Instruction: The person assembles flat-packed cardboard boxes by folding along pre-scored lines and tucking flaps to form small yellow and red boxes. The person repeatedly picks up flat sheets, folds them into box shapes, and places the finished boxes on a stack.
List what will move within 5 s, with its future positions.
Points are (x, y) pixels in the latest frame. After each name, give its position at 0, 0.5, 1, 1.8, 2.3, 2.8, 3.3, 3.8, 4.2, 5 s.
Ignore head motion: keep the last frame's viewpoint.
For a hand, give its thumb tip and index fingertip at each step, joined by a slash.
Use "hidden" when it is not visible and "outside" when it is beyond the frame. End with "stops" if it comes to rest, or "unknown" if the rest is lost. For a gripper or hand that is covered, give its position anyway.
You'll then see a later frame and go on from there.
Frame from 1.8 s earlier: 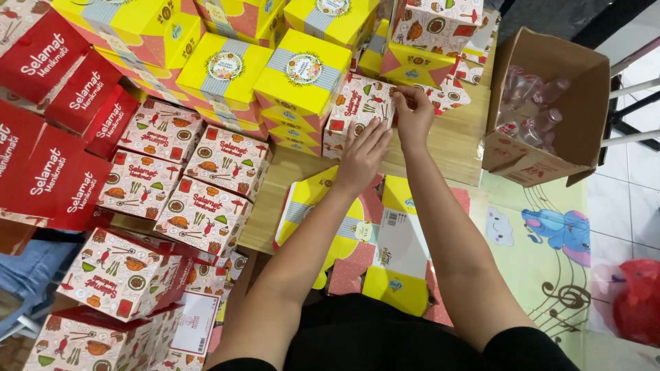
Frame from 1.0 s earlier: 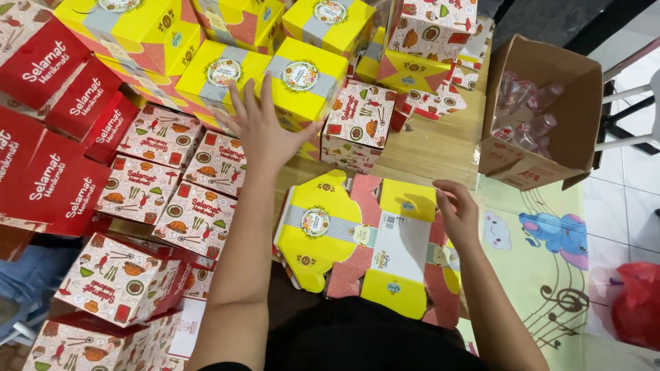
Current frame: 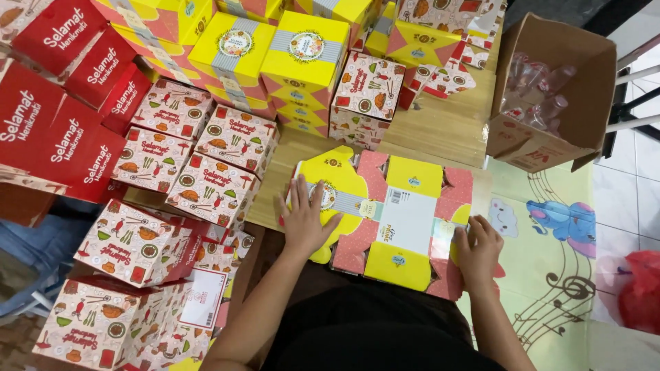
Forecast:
yellow and pink cardboard box: (392, 216) (392, 217) (423, 224) (382, 222) (375, 211) (376, 211) (390, 214) (371, 211) stops
left hand: (341, 214)/(321, 183) (340, 212)/(320, 183) (290, 199)/(286, 183) (334, 220)/(340, 204) (381, 228)/(376, 195) (382, 230)/(378, 194) (403, 240)/(397, 202) (368, 199)/(361, 187) (363, 213)/(356, 201) (356, 201)/(339, 182)
right hand: (459, 228)/(469, 219) (455, 228)/(473, 215) (525, 236)/(530, 235) (449, 226)/(458, 215) (407, 217)/(412, 192) (423, 201)/(428, 180) (448, 217)/(460, 190) (375, 212)/(375, 192) (365, 212)/(365, 191) (355, 197)/(358, 179)

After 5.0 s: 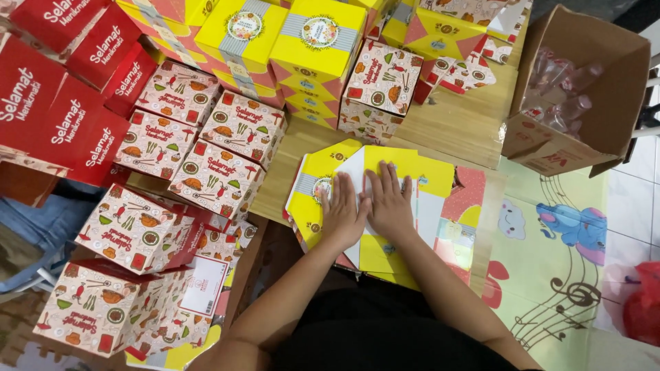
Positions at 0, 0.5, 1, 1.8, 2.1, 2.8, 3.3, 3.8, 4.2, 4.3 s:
left hand: (366, 197)/(348, 177) (366, 193)/(346, 169) (340, 209)/(338, 195) (292, 178)/(290, 167) (256, 180)/(234, 163) (261, 167)/(245, 151) (287, 159)/(260, 126) (271, 147)/(246, 119) (169, 153)/(135, 150) (165, 161)/(145, 147)
right hand: (364, 193)/(368, 174) (366, 194)/(367, 176) (356, 197)/(363, 173) (444, 213)/(440, 188) (398, 230)/(399, 212) stops

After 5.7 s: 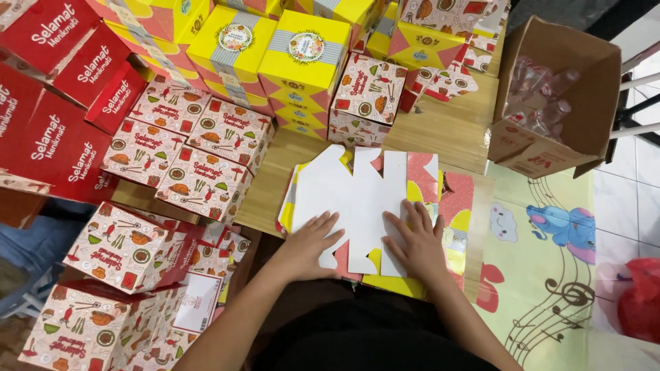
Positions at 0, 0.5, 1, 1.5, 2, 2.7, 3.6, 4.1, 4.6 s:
yellow and pink cardboard box: (368, 211) (368, 212) (369, 209) (371, 208) (374, 209) (374, 210) (377, 212) (324, 173) (328, 176)
left hand: (336, 281)/(343, 233) (339, 202)/(338, 188) (346, 169)/(332, 145) (353, 195)/(345, 172) (347, 190)/(345, 169) (366, 193)/(376, 181) (283, 194)/(289, 170) (226, 159)/(232, 144) (339, 243)/(344, 216)
right hand: (385, 237)/(385, 216) (384, 235)/(384, 215) (385, 230)/(381, 215) (358, 281)/(358, 228) (356, 221)/(386, 183) (356, 224)/(371, 193) (446, 240)/(440, 219) (405, 233)/(377, 221) (391, 214)/(383, 213)

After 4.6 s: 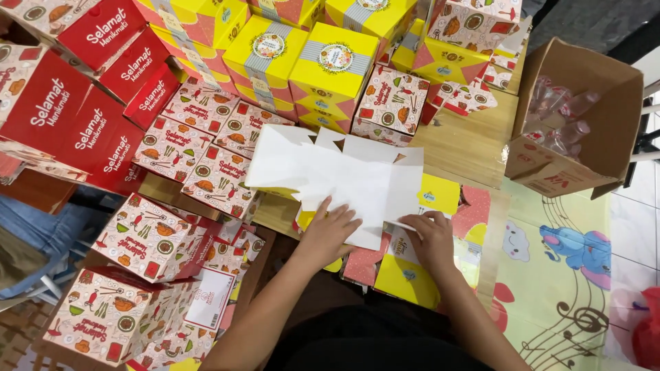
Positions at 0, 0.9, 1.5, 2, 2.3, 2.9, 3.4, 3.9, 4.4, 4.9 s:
left hand: (353, 250)/(359, 223) (406, 218)/(382, 185) (391, 202)/(371, 174) (383, 178)/(380, 150) (382, 173)/(382, 150) (382, 198)/(383, 177) (387, 198)/(384, 177) (369, 223)/(377, 181) (360, 213)/(360, 212) (321, 227)/(326, 212)
right hand: (406, 224)/(398, 222) (418, 204)/(443, 161) (405, 194)/(401, 181) (406, 195)/(402, 180) (406, 194)/(401, 180) (405, 194)/(400, 179) (399, 198)/(401, 179) (404, 225)/(407, 210) (388, 210)/(387, 209) (374, 211)/(370, 211)

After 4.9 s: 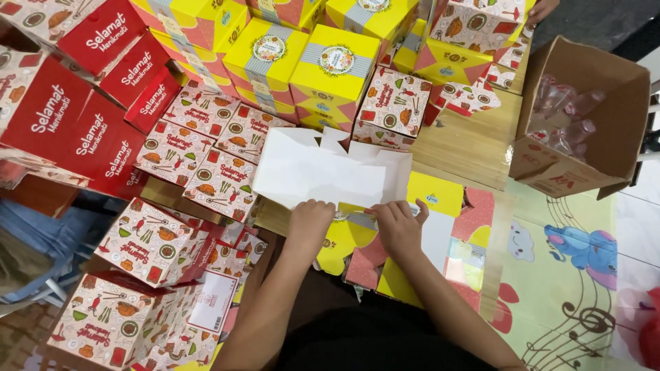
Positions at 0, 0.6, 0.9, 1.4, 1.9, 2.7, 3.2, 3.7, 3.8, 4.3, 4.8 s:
yellow and pink cardboard box: (336, 175) (347, 168) (351, 182) (318, 193) (335, 208) (369, 188) (391, 189) stops
left hand: (323, 227)/(328, 211) (369, 209)/(373, 205) (365, 231)/(370, 230) (297, 223)/(310, 205) (293, 242)/(312, 215) (380, 252)/(364, 210) (356, 218)/(358, 219) (353, 214)/(356, 219) (352, 211)/(354, 217) (359, 216)/(367, 216) (326, 225)/(334, 224)
right hand: (377, 211)/(372, 210) (374, 206)/(373, 209) (409, 196)/(419, 177) (376, 238)/(373, 229) (404, 221)/(398, 213) (407, 227)/(391, 220) (387, 230)/(386, 229) (376, 222)/(377, 224) (386, 215)/(389, 215) (376, 217)/(378, 206) (377, 214)/(382, 214)

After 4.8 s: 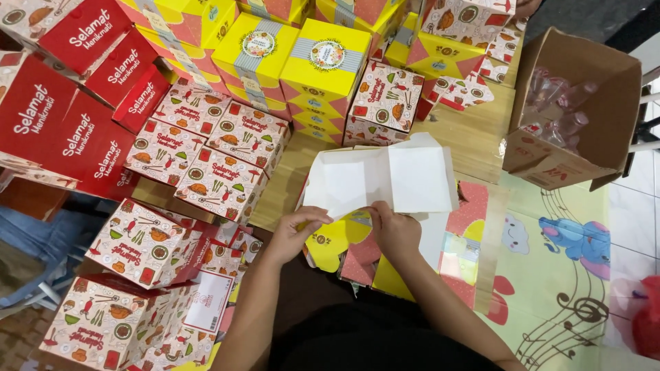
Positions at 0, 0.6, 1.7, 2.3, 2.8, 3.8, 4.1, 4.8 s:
yellow and pink cardboard box: (382, 182) (380, 182) (385, 179) (383, 204) (391, 222) (364, 225) (364, 219) (364, 210)
left hand: (321, 221)/(329, 220) (319, 229)/(326, 231) (345, 207)/(349, 206) (336, 197)/(321, 175) (358, 219)/(346, 187) (337, 217)/(341, 205) (318, 201)/(329, 176) (311, 208)/(335, 186)
right hand: (372, 210)/(377, 210) (373, 208)/(378, 210) (371, 213)/(372, 216) (397, 235)/(401, 246) (421, 254)/(417, 254) (389, 203)/(435, 166) (412, 191)/(408, 179) (411, 206)/(399, 193)

